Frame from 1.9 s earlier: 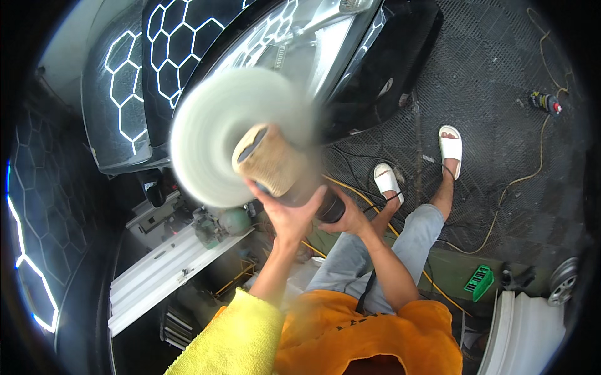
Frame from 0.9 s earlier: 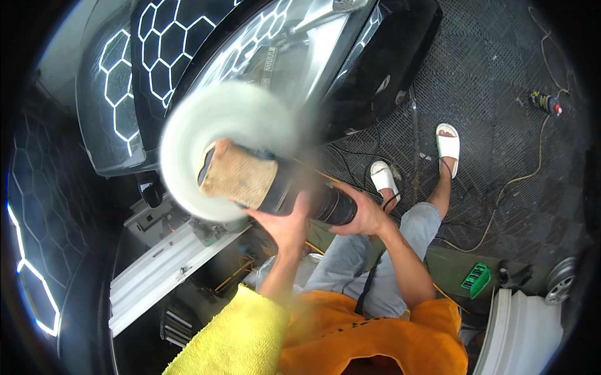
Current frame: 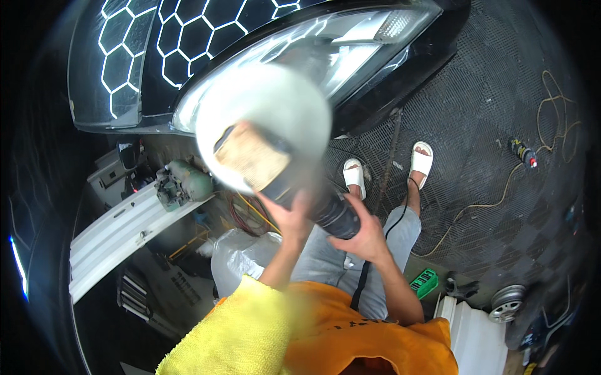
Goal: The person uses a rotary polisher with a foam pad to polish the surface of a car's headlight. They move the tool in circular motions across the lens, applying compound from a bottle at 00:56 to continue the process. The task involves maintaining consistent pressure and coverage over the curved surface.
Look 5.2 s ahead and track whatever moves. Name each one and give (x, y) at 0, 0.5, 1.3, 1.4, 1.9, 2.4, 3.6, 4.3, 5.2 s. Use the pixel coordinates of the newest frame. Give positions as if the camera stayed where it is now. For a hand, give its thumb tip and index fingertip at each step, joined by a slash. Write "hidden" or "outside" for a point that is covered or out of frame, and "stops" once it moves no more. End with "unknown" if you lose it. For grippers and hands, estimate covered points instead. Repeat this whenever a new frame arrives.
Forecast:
rotary polisher with white pad: (270, 155) (370, 102) (298, 150) (339, 123) (228, 168) (347, 127) (237, 132) (250, 123) (252, 122)
left hand: (305, 191)/(254, 174) (412, 148)/(338, 97) (336, 186)/(283, 164) (377, 167)/(306, 125) (231, 191)/(212, 180) (379, 169)/(308, 124) (266, 187)/(222, 154) (276, 184)/(235, 154) (290, 183)/(244, 151)
right hand: (333, 239)/(348, 195) (381, 224)/(398, 187) (354, 246)/(372, 199) (362, 246)/(386, 204) (296, 262)/(312, 205) (363, 240)/(381, 202) (243, 191)/(256, 161) (245, 189)/(257, 157) (257, 188)/(267, 157)

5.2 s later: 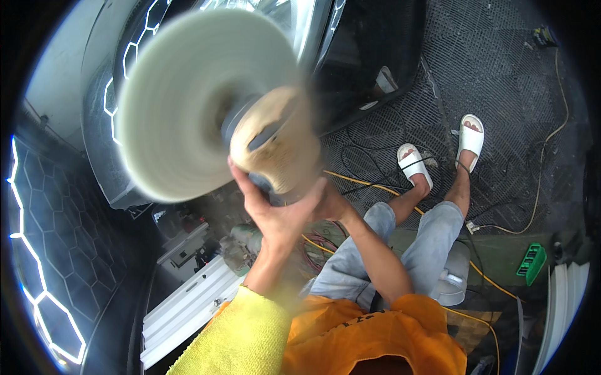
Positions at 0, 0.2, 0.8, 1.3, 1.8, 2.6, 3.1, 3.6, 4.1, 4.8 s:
rotary polisher with white pad: (246, 129) (226, 163) (270, 81) (249, 116) (281, 41) (233, 183) (301, 37) (255, 164) (334, 38) (252, 195)
left hand: (319, 183)/(230, 155) (302, 199)/(211, 187) (348, 140)/(248, 98) (333, 162)/(228, 138) (367, 92)/(260, 28) (294, 210)/(215, 210) (380, 57)/(251, 29) (301, 203)/(229, 186) (397, 63)/(270, 31) (281, 220)/(227, 215)
right hand: (296, 217)/(296, 175) (295, 231)/(289, 183) (306, 198)/(306, 147) (306, 213)/(300, 163) (314, 177)/(312, 118) (314, 244)/(306, 196) (383, 165)/(374, 135) (339, 246)/(338, 195) (411, 182)/(411, 156) (346, 264)/(346, 207)

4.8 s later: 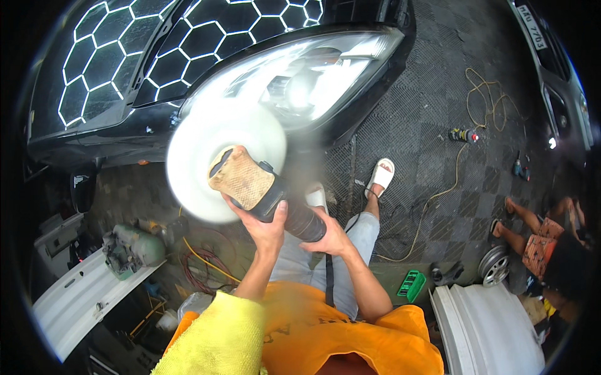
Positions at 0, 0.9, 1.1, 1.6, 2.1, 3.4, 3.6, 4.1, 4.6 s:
rotary polisher with white pad: (246, 180) (315, 128) (280, 148) (361, 95) (263, 167) (262, 132) (309, 100) (323, 88) (338, 75)
left hand: (282, 201)/(221, 190) (361, 148)/(293, 127) (314, 166)/(249, 155) (402, 111)/(335, 82) (297, 178)/(239, 185) (307, 174)/(252, 138) (351, 145)/(321, 94) (356, 134)/(344, 82) (368, 123)/(365, 70)
right hand: (303, 246)/(306, 207) (364, 227)/(364, 192) (357, 242)/(356, 194) (405, 209)/(403, 180) (354, 241)/(347, 195) (279, 222)/(284, 184) (294, 200)/(299, 161) (295, 185)/(301, 152) (303, 171)/(298, 140)

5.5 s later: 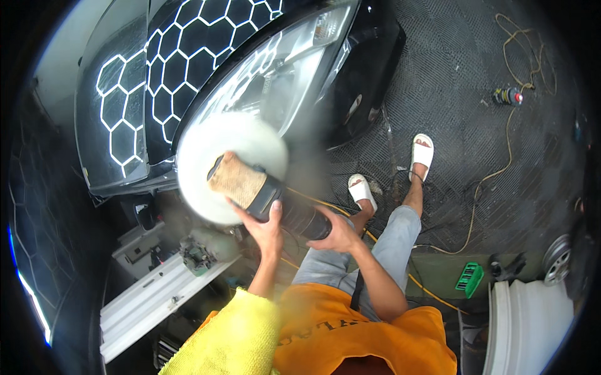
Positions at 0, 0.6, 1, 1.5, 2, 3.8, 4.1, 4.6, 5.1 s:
rotary polisher with white pad: (246, 183) (291, 150) (261, 193) (342, 114) (209, 215) (358, 171) (393, 159) (384, 177) (358, 200)
polish bottle with red cap: (507, 97) (507, 97) (507, 97) (507, 97) (507, 97) (507, 97) (502, 102) (470, 106) (471, 113)
left hand: (278, 201)/(227, 195) (319, 176)/(270, 163) (277, 208)/(250, 205) (368, 132)/(311, 101) (220, 238)/(198, 226) (357, 226)/(333, 179) (402, 198)/(380, 168) (395, 216)/(371, 188) (373, 227)/(350, 203)
right hand: (310, 243)/(313, 206) (346, 233)/(352, 195) (330, 245)/(333, 204) (373, 211)/(376, 204) (275, 263)/(271, 223) (466, 152)/(475, 142) (506, 107)/(515, 108) (489, 138)/(500, 144) (473, 107)/(471, 119)

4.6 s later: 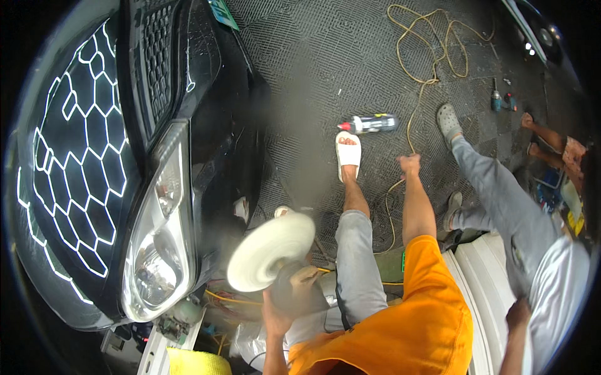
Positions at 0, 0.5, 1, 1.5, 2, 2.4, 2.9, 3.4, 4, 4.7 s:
rotary polisher with white pad: (285, 274) (271, 285) (274, 286) (255, 310) (264, 316) (277, 309) (260, 316) (234, 327) (234, 321) (257, 310)
polish bottle with red cap: (371, 124) (372, 129) (406, 161) (264, 302) (196, 224) (200, 157) (175, 227) (129, 333) (189, 275) (332, 135)
left hand: (308, 310)/(276, 289) (294, 309)/(265, 293) (305, 311)/(272, 291) (276, 341)/(248, 323) (291, 343)/(262, 328) (303, 339)/(272, 322) (286, 345)/(257, 325) (255, 351)/(233, 332) (255, 347)/(234, 331) (278, 342)/(251, 320)
right hand: (398, 157)/(413, 156) (374, 120)/(373, 130) (414, 162)/(413, 143) (260, 294)/(263, 263) (194, 230)/(190, 190) (196, 170)/(204, 115) (176, 237)/(168, 181) (141, 333)/(119, 321) (177, 285)/(178, 261) (367, 130)/(341, 114)

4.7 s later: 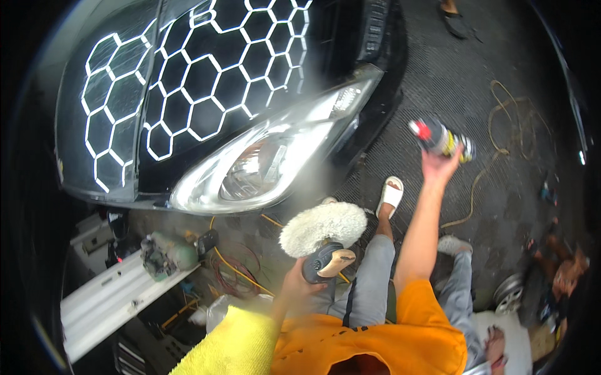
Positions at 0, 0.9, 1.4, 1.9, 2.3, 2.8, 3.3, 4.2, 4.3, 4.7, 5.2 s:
rotary polisher with white pad: (325, 249) (371, 211) (294, 212) (351, 172) (264, 219) (355, 167) (371, 153) (279, 206) (312, 191) (325, 189) (258, 220)
polish bottle with red cap: (442, 140) (418, 195) (419, 201) stops
left hand: (327, 286)/(310, 258) (374, 252)/(356, 221) (327, 249)/(315, 229) (376, 205)/(342, 194) (289, 244)/(279, 232) (391, 197)/(355, 190) (403, 176)/(362, 172) (311, 235)/(291, 223) (342, 222)/(312, 213) (357, 216)/(325, 213) (281, 235)/(271, 225)
right hand: (463, 144)/(447, 133) (416, 208)/(423, 201) (341, 280)/(354, 234) (351, 269)/(361, 245) (332, 293)/(336, 253) (380, 273)/(382, 240) (377, 251)/(375, 230) (332, 287)/(339, 247) (347, 279)/(354, 248) (356, 278)/(361, 251) (333, 291)/(335, 248)

